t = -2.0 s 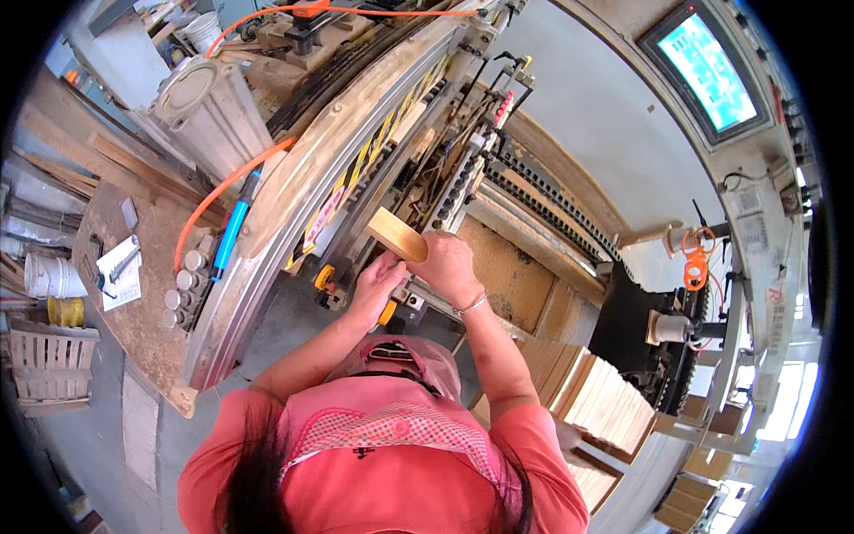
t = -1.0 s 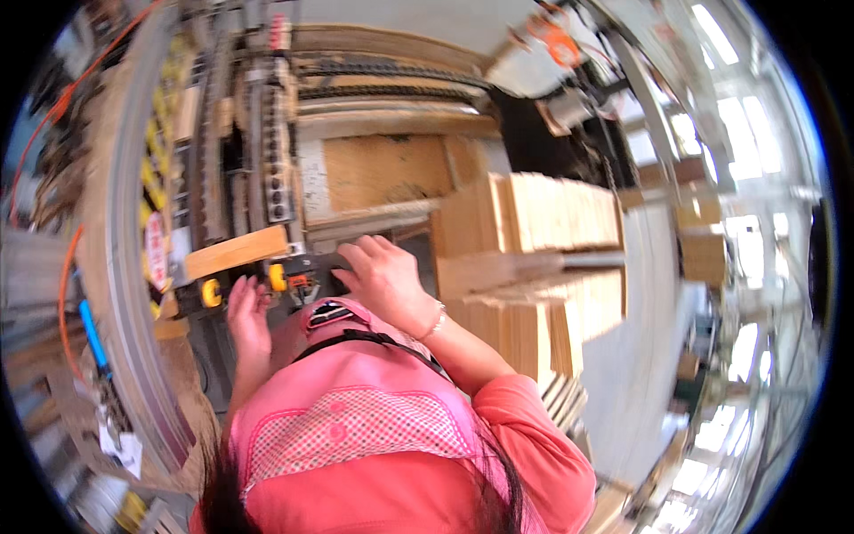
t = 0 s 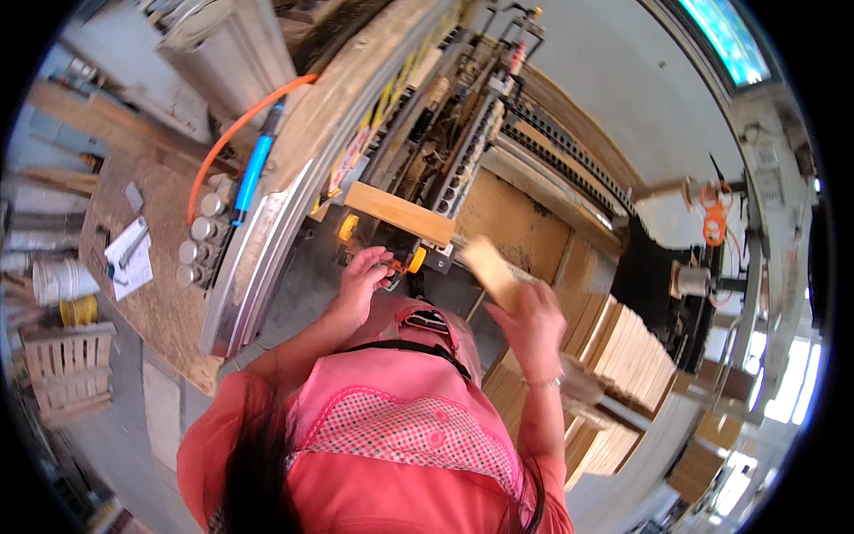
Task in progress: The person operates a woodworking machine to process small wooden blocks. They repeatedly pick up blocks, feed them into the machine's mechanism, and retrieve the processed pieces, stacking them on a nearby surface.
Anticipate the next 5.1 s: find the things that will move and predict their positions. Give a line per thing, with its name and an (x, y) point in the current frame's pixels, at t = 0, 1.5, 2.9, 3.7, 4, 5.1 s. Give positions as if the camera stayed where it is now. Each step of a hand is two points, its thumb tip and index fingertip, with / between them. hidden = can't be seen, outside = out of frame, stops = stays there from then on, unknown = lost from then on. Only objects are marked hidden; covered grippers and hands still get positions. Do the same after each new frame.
small wooden block: (399, 214) (395, 227) (391, 237) stops
small wooden block: (494, 274) (475, 83) (462, 63) stops
left hand: (383, 268)/(383, 251) (399, 234)/(397, 230) (402, 246)/(402, 251) stops
right hand: (496, 310)/(520, 290) (496, 99)/(502, 91) (473, 80)/(486, 71) (469, 76)/(482, 65) stops

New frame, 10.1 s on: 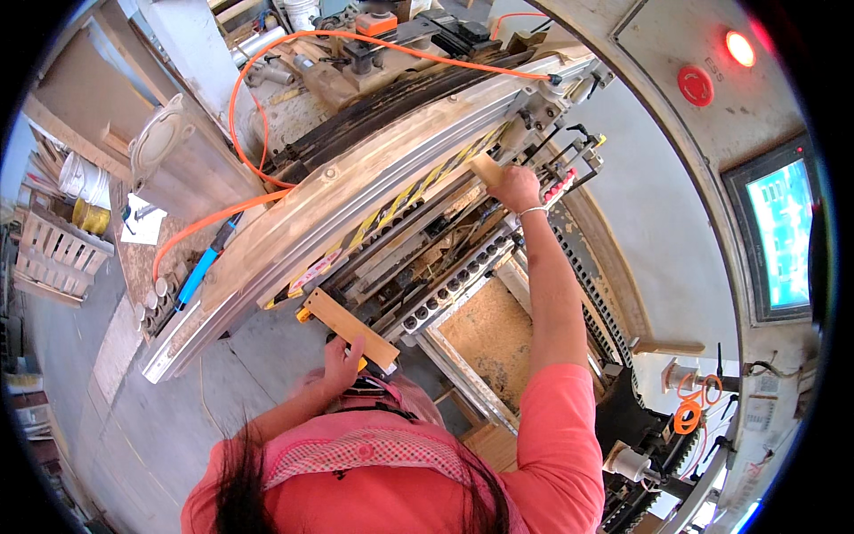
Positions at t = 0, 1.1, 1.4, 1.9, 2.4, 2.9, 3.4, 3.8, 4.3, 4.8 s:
small wooden block: (352, 328) (347, 332) (345, 331) (344, 332) (345, 329) (352, 324) (321, 341) (260, 305) (279, 244) (276, 245)
left hand: (360, 340)/(361, 339) (357, 342)/(359, 345) (354, 341)/(357, 345) (354, 341)/(356, 345) (354, 340)/(356, 339) (366, 335)/(362, 333) (319, 350)/(326, 344) (256, 311)/(258, 310) (271, 246)/(269, 240) (270, 251)/(263, 240)
right hand: (489, 190)/(507, 184) (495, 186)/(511, 179) (495, 187)/(512, 179) (495, 185)/(511, 179) (494, 183)/(512, 179) (496, 183)/(513, 174) (497, 179)/(516, 173) (513, 185)/(527, 178) (498, 364)/(510, 355) (470, 396)/(480, 387)

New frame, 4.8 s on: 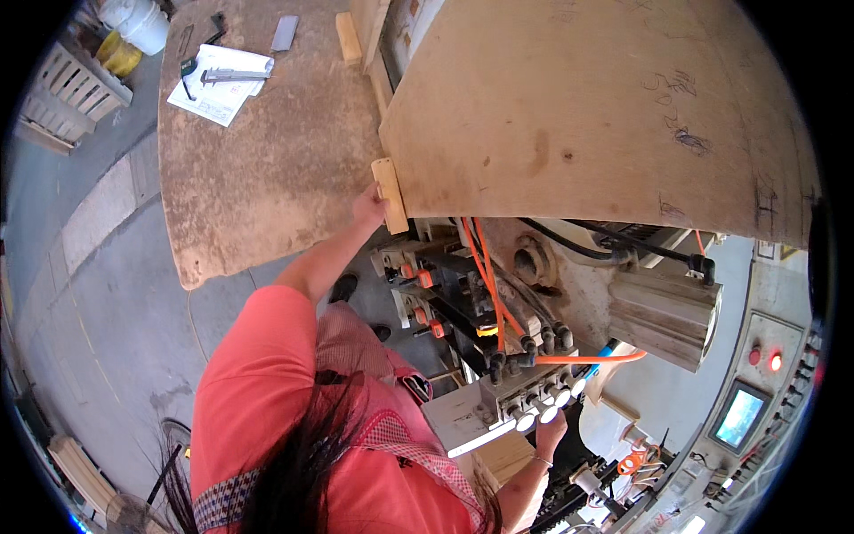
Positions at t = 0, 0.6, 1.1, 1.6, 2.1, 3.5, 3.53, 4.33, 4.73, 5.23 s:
small wooden block: hidden hidden hidden hidden hidden (639, 301) (639, 301) (631, 261) (633, 279) (579, 363)
small wooden block: hidden hidden hidden hidden hidden (469, 526) (475, 521) (628, 258) (630, 273) (586, 339)
left hand: (388, 202)/(380, 184) (389, 237)/(380, 211) (388, 229)/(379, 210) (393, 225)/(383, 211) (386, 223)/(380, 206) (459, 372)/(465, 366) (466, 373)/(471, 368) (493, 367)/(497, 357) (541, 355)/(545, 340) (569, 358)/(571, 343)
right hand: (541, 409)/(548, 405) (528, 414)/(535, 408) (521, 422)/(526, 418) (514, 430)/(519, 426) (485, 461)/(491, 458) (454, 526)/(461, 533) (460, 522)/(468, 529) (623, 274)/(630, 269) (623, 290)/(632, 284) (582, 366)/(589, 348)

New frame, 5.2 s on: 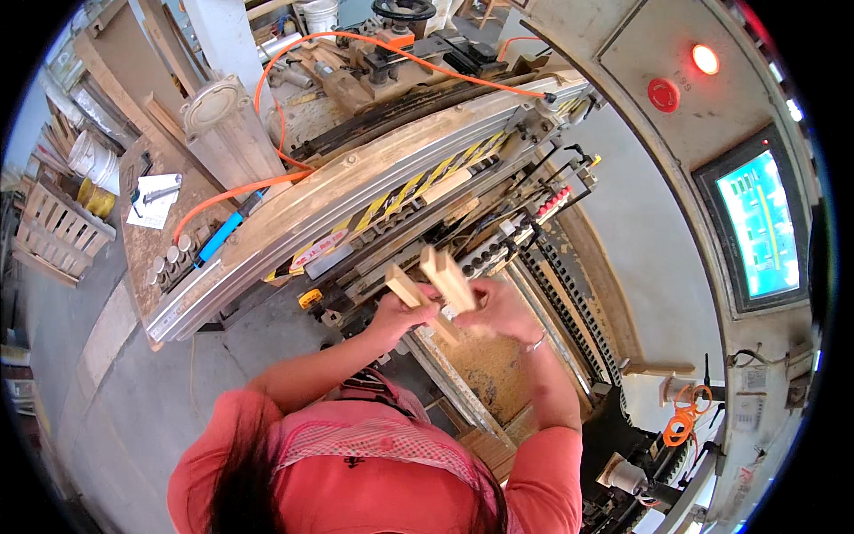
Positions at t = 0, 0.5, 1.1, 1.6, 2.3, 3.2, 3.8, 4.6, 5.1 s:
small wooden block: (419, 302) (359, 333) (362, 334) (360, 333) (360, 334) (359, 332) (308, 339) (268, 232) (272, 234)
small wooden block: (451, 280) (499, 184) (500, 183) (495, 180) (494, 179) (494, 178) (497, 180) hidden hidden
left hand: (431, 309)/(433, 292) (367, 333)/(361, 318) (368, 337)/(364, 324) (364, 336)/(359, 321) (366, 336)/(359, 320) (369, 331)/(362, 318) (303, 327)/(309, 314) (269, 235)/(268, 229) (270, 235)/(269, 232)
right hand: (461, 314)/(468, 291) (502, 206)/(516, 197) (499, 204)/(517, 200) (489, 195)/(510, 193) (495, 200)/(509, 193) (495, 198)/(511, 191) (498, 194)/(515, 188) (509, 328)/(523, 317) (507, 372)/(522, 363)

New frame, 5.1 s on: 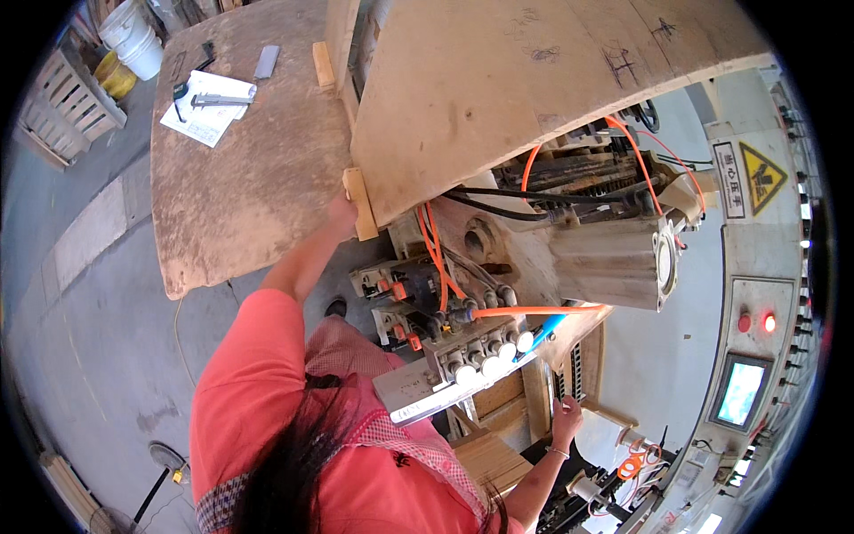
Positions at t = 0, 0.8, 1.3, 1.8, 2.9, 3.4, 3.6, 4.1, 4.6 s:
small wooden block: hidden (611, 279) (609, 266) (598, 252) stops
left hand: (354, 201)/(351, 196) (361, 223)/(366, 225) (474, 369)/(481, 350) (468, 366)/(478, 350) stops
right hand: (556, 403)/(566, 398) (562, 378)/(567, 377) (599, 280)/(610, 277) (587, 267)/(594, 261) stops

